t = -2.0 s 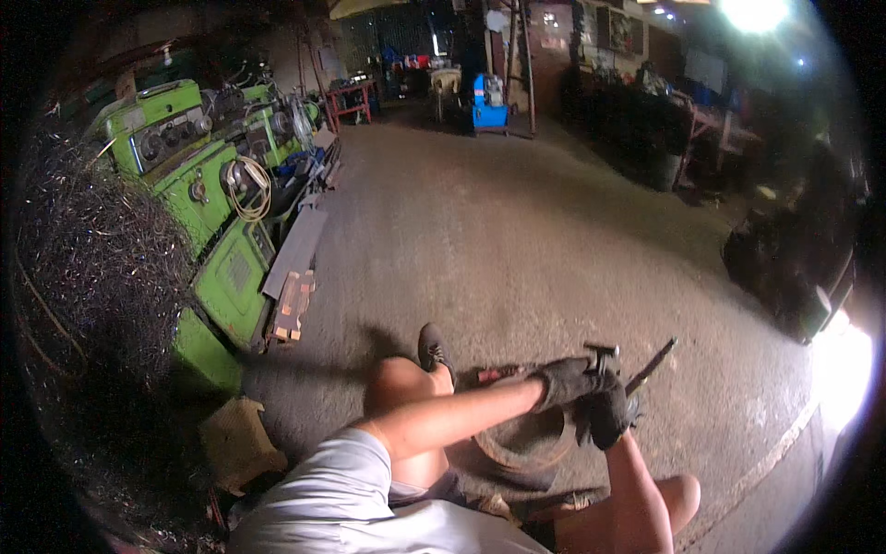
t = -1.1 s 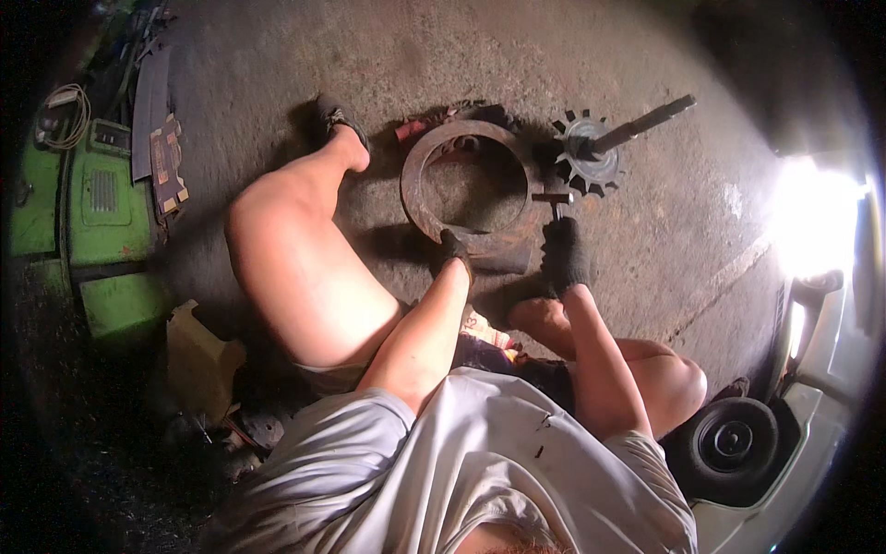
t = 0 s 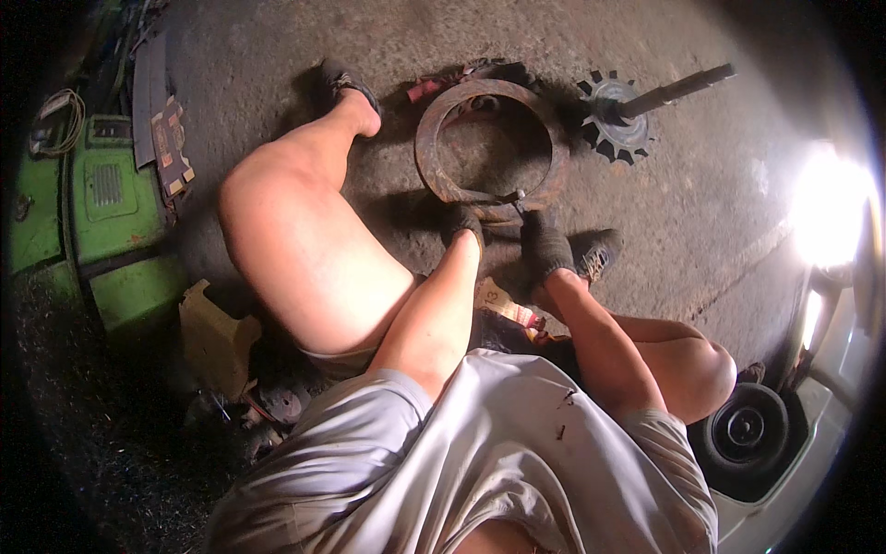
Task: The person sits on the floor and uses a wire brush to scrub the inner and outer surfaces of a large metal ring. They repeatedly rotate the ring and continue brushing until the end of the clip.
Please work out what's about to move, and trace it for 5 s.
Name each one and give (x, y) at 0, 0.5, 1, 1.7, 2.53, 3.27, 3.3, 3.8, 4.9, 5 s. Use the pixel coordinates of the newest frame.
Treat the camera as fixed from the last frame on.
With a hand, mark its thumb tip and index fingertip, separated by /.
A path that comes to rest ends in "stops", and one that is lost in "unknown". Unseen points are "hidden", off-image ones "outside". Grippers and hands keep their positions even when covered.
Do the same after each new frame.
small metal hammer: (518, 204) (508, 199) (479, 175) (474, 179) (470, 176) stops
left hand: (453, 199)/(465, 199) (455, 198)/(464, 197) (451, 184)/(440, 179) (436, 191)/(421, 189) (430, 183)/(426, 171) (420, 174)/(423, 176) (417, 174)/(423, 175) (414, 181)/(418, 181) (409, 182)/(422, 183) (414, 177)/(432, 173)
right hand: (526, 226)/(530, 218) (517, 221)/(518, 211) (483, 212)/(498, 207) (477, 210)/(488, 207) (465, 207)/(479, 203) stops

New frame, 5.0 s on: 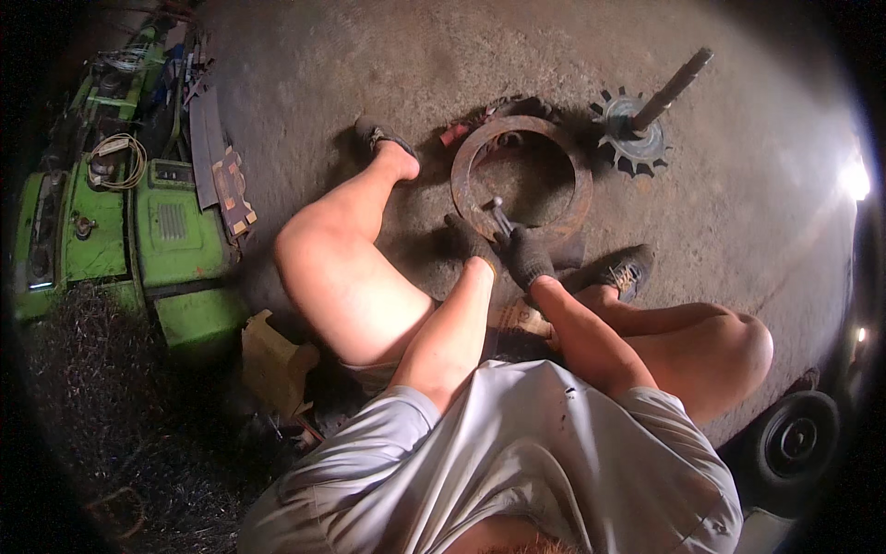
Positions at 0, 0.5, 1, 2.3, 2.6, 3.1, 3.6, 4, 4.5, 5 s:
small metal hammer: (498, 213) (504, 219) (503, 221) (508, 224) (510, 225) (505, 226) (508, 226) (512, 221) (525, 223) (540, 230)
left hand: (454, 214)/(471, 210) (458, 213)/(465, 212) (453, 212)/(459, 211) (457, 217)/(460, 212) (456, 216)/(460, 213) (456, 215)/(461, 215) (454, 215)/(467, 215) (459, 212)/(473, 206) (458, 213)/(467, 210) (480, 207)/(494, 207)
right hand: (497, 238)/(509, 237) (501, 243)/(514, 248) (501, 245)/(516, 249) (508, 247)/(523, 249) (512, 248)/(525, 250) (520, 247)/(525, 244) (520, 247)/(526, 245) (519, 248)/(526, 248) (529, 253)/(536, 250) (542, 256)/(550, 257)

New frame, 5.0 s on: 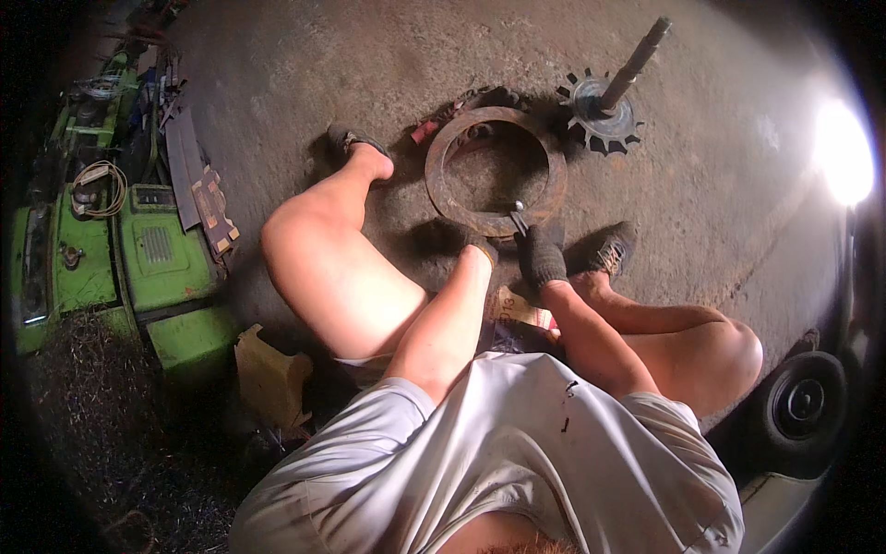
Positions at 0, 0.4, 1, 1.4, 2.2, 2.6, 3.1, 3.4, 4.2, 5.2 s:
small metal hammer: (518, 217) (504, 222) (511, 216) (505, 223) (518, 219) (521, 218) (521, 220) (519, 218) (528, 211) (468, 163)
left hand: (456, 201)/(471, 200) (464, 199)/(479, 201) (472, 200)/(487, 204) (470, 203)/(484, 205) (477, 202)/(490, 204) (480, 204)/(493, 206) (479, 200)/(492, 201) (477, 203)/(489, 203) (463, 207)/(469, 203) (442, 213)/(456, 210)
right hand: (522, 243)/(530, 243) (520, 242)/(526, 241) (521, 238)/(525, 236) (524, 240)/(525, 241) (531, 240)/(535, 239) (532, 247)/(540, 244) (534, 242)/(540, 237) (535, 238)/(541, 235) (536, 240)/(547, 236) (478, 190)/(476, 181)

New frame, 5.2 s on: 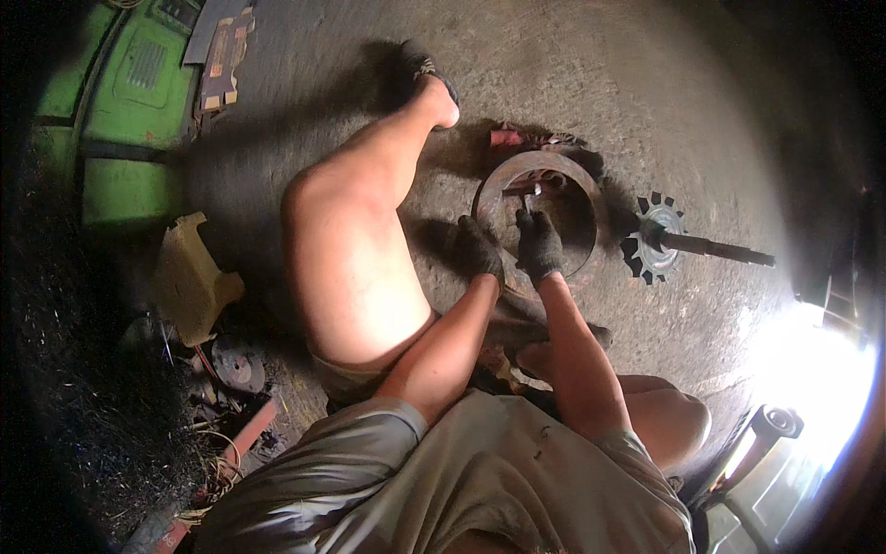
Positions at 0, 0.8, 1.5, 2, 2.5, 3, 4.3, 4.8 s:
small metal hammer: (525, 198) (509, 210) (507, 205) stops
right hand: (517, 229)/(520, 218) (501, 239)/(506, 228) (511, 233)/(505, 221) (508, 226)/(512, 218) stops

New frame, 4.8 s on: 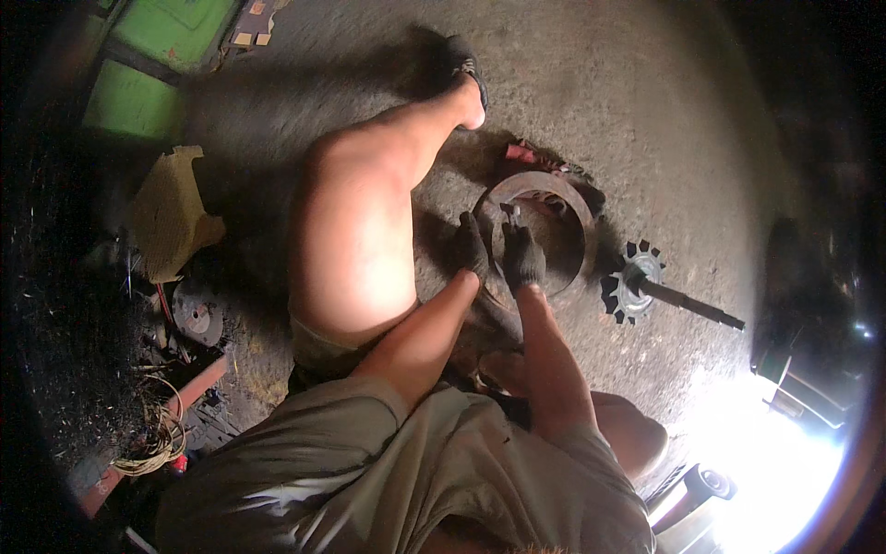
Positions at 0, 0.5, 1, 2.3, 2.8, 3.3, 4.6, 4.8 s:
small metal hammer: (512, 215) (508, 219) (512, 226) (504, 236) (503, 225) (512, 230) (517, 228) (509, 224)
right hand: (506, 237)/(510, 232) (504, 242)/(504, 233) (506, 242)/(509, 238) (494, 269)/(498, 259) (491, 252)/(505, 246) (493, 258)/(503, 236) (500, 255)/(504, 238) (503, 251)/(508, 236)

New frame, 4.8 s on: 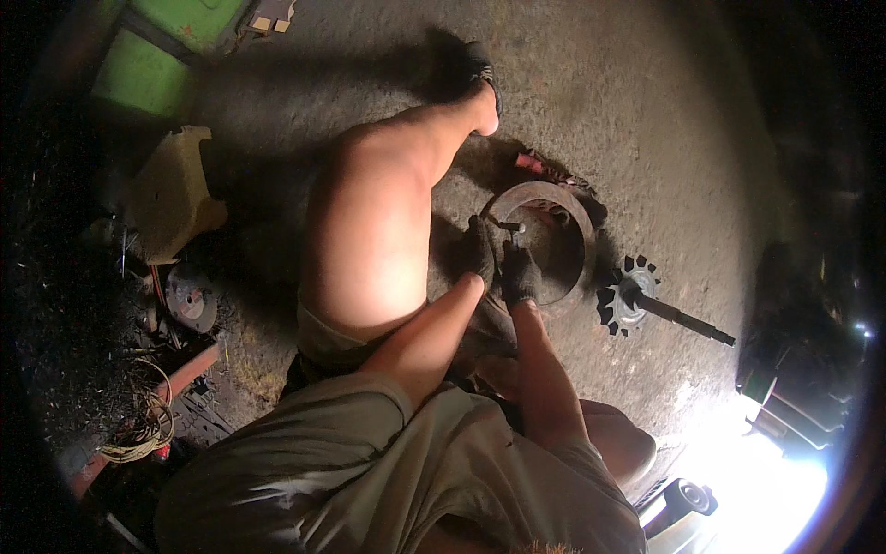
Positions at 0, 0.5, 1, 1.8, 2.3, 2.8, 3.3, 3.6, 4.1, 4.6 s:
small metal hammer: (514, 231) (508, 228) (524, 238) (516, 246) (517, 242) (510, 242) (488, 242) (492, 240) (514, 254) (510, 247)
left hand: (476, 219)/(480, 225) (477, 221)/(473, 223) (470, 217)/(456, 226) (475, 220)/(479, 238) (477, 221)/(477, 227) (478, 217)/(488, 234) (470, 216)/(471, 222) (463, 210)/(464, 214) (478, 228)/(479, 233) (470, 217)/(485, 234)
right hand: (505, 257)/(511, 242) (508, 254)/(506, 238) (513, 262)/(516, 255) (501, 268)/(505, 258) (502, 264)/(505, 251) (502, 267)/(502, 250) (485, 264)/(493, 258) (485, 260)/(494, 259) (497, 277)/(502, 256) (497, 267)/(499, 257)

